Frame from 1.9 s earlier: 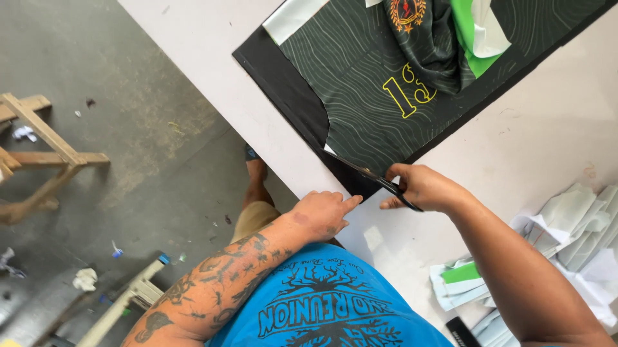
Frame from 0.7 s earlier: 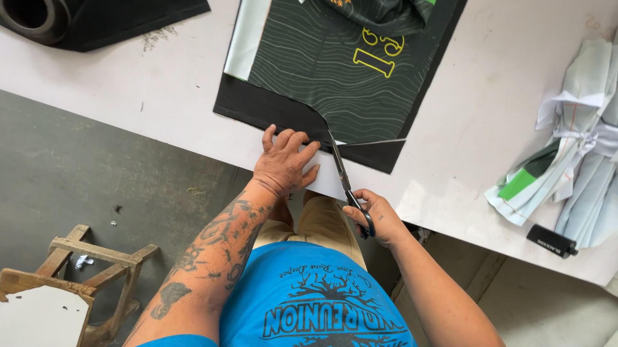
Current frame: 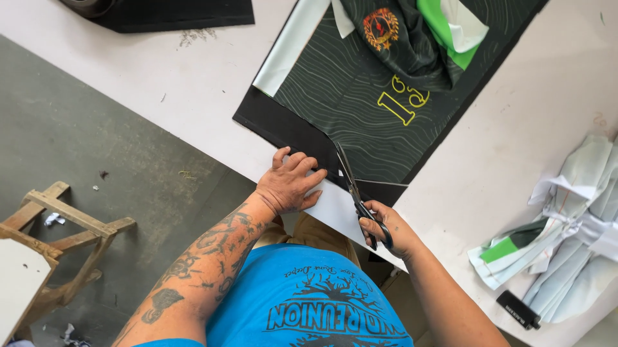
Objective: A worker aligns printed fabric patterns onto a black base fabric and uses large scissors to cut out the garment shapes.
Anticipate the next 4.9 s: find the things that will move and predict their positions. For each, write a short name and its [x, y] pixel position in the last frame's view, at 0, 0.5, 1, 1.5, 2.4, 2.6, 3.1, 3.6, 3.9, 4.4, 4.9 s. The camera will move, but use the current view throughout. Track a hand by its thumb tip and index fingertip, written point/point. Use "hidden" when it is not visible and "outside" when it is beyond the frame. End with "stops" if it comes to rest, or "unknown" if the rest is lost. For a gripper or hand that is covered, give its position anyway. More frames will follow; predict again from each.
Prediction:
large black-handled scissors: [355, 193] [363, 169] [356, 153] [338, 136] [350, 137] [375, 196] [430, 337] outside [408, 257] [371, 219] [369, 210]
small black fabric offcut: [304, 145] [304, 145] [304, 145] [304, 145] [297, 151] [336, 207] [402, 309] hidden hidden hidden hidden
left hand: [317, 191]/[320, 175] [317, 191]/[321, 174] [319, 190]/[322, 173] [319, 189]/[322, 172] [314, 189]/[316, 183] [347, 236]/[352, 236] [334, 194]/[362, 172] [336, 197]/[356, 170] [333, 197]/[353, 169] [361, 142]/[388, 121] [364, 149]/[387, 124]
right hand: [357, 219]/[357, 214] [369, 199]/[371, 190] [363, 179]/[367, 167] [347, 161]/[352, 149] [342, 181]/[351, 146] [348, 232]/[368, 203] [424, 336]/[437, 333] [477, 346]/outside [396, 273]/[397, 262] [355, 235]/[360, 231] [352, 221]/[358, 224]

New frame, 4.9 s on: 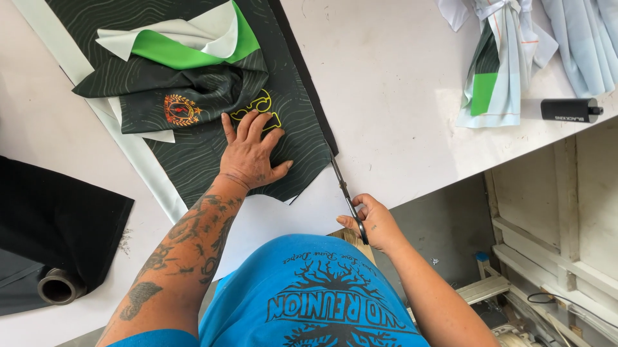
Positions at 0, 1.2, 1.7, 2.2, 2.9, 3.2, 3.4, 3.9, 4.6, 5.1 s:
large black-handled scissors: [346, 193] [332, 159] [323, 134] [318, 125] [309, 100] [300, 80] [298, 75] [285, 47] [268, 6] outside
right hand: [338, 219]/[352, 208] [318, 178]/[337, 172] [308, 153]/[327, 151] [301, 145]/[324, 141] [293, 118]/[313, 119] [281, 94]/[306, 99] [281, 94]/[305, 96] [266, 63]/[293, 70] [246, 23]/[278, 35] outside/[269, 11]

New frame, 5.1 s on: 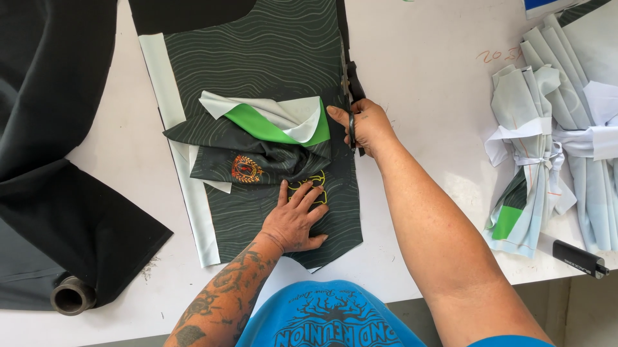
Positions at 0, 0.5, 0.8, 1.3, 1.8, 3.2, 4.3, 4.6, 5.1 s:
large black-handled scissors: [348, 96] [344, 74] [343, 61] [355, 80] [415, 32] [357, 2] outside outside [450, 175]
thin black fabric strip: [356, 85] [356, 85] [356, 85] [356, 85] [356, 85] [356, 85] [356, 85] [356, 85] [386, 94]
right hand: [328, 104]/[346, 113] [325, 85]/[343, 97] [323, 68]/[342, 87] [347, 90]/[357, 109] [419, 53]/[429, 56] [359, 25]/[373, 24] [322, 12]/[340, 6] [357, 15]/[374, 10] [465, 219]/[479, 199]

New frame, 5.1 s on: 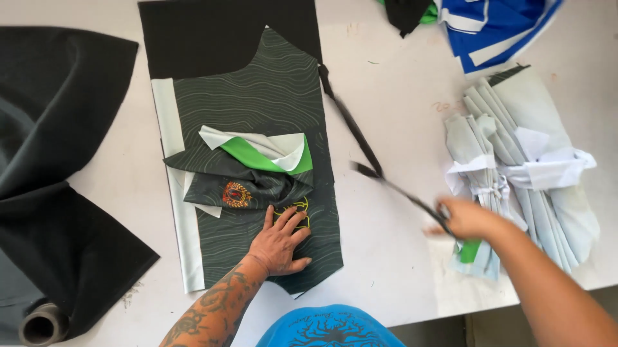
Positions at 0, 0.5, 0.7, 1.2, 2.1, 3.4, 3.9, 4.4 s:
large black-handled scissors: [413, 200] outside [426, 328] [422, 287] [422, 287] [422, 287] [423, 276] [362, 323]
dark green printed fabric panel with number 13: [251, 172] [251, 172] [251, 172] [260, 168] [253, 118] [264, 195] [253, 226] [253, 226]
black base fabric piece: [222, 34] [222, 34] [222, 34] [222, 34] [222, 34] [323, 150] [312, 197] [312, 197]
thin black fabric strip: [355, 130] outside stops
left hand: [307, 261]/[307, 231] [282, 280]/[287, 263] [241, 292]/[247, 272] [189, 287]/[191, 270] [204, 167]/[201, 164] [260, 229]/[253, 214] [253, 280]/[249, 268] [285, 314]/[287, 292]
right hand: [430, 239]/[441, 222] outside [410, 343]/[435, 334] [355, 286]/[357, 264] [294, 156]/[297, 151] [366, 264]/[370, 251] [416, 309]/[432, 286] [376, 345]/[370, 321]

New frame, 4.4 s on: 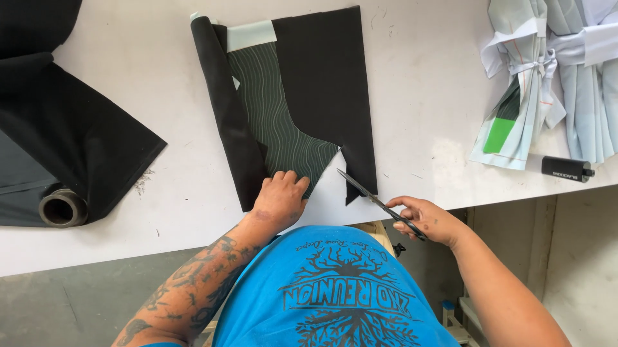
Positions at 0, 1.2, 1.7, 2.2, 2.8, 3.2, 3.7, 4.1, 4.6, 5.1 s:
large black-handled scissors: [381, 204] [380, 157] [370, 157] [362, 156] [349, 161] [330, 164] [304, 160] [287, 140] [281, 115] [278, 91]
left hand: [302, 203]/[303, 184] [306, 200]/[306, 180] [306, 201]/[306, 181] [295, 183]/[291, 173] [237, 131]/[232, 111] [240, 126]/[237, 105] [240, 125]/[238, 104] [240, 126]/[237, 104] [240, 125]/[237, 104] [258, 70]/[251, 65]
right hand: [395, 226]/[388, 208] [393, 182]/[393, 164] [381, 180]/[384, 161] [377, 180]/[382, 162] [353, 185]/[363, 168] [328, 189]/[343, 176] [292, 179]/[313, 173] [271, 154]/[293, 158] [265, 130]/[285, 137] [262, 104]/[283, 116]

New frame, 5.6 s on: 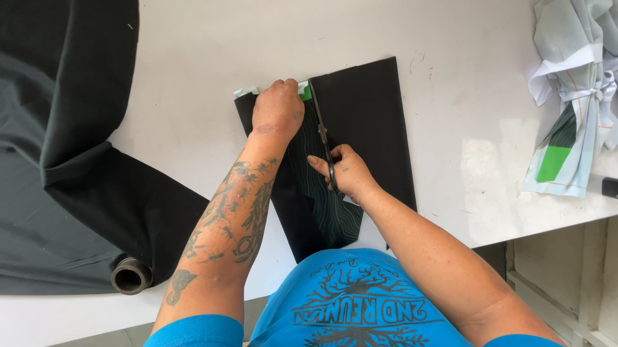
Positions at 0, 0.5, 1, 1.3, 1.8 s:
large black-handled scissors: [324, 138] [369, 101] [454, 111] [512, 118] [499, 182]
dark green printed fabric panel with number 13: [307, 173] [304, 174] [320, 174] [342, 180] [351, 172]
black base fabric piece: [367, 120] [353, 123] outside hidden hidden
left hand: [291, 97]/[290, 101] [275, 124]/[274, 116] [318, 206]/[321, 190] [353, 219]/[343, 196] [331, 188]/[319, 177]
right hand: [307, 157]/[328, 157] [360, 145]/[374, 123] outside [495, 161]/[511, 142] [433, 198]/[431, 188]

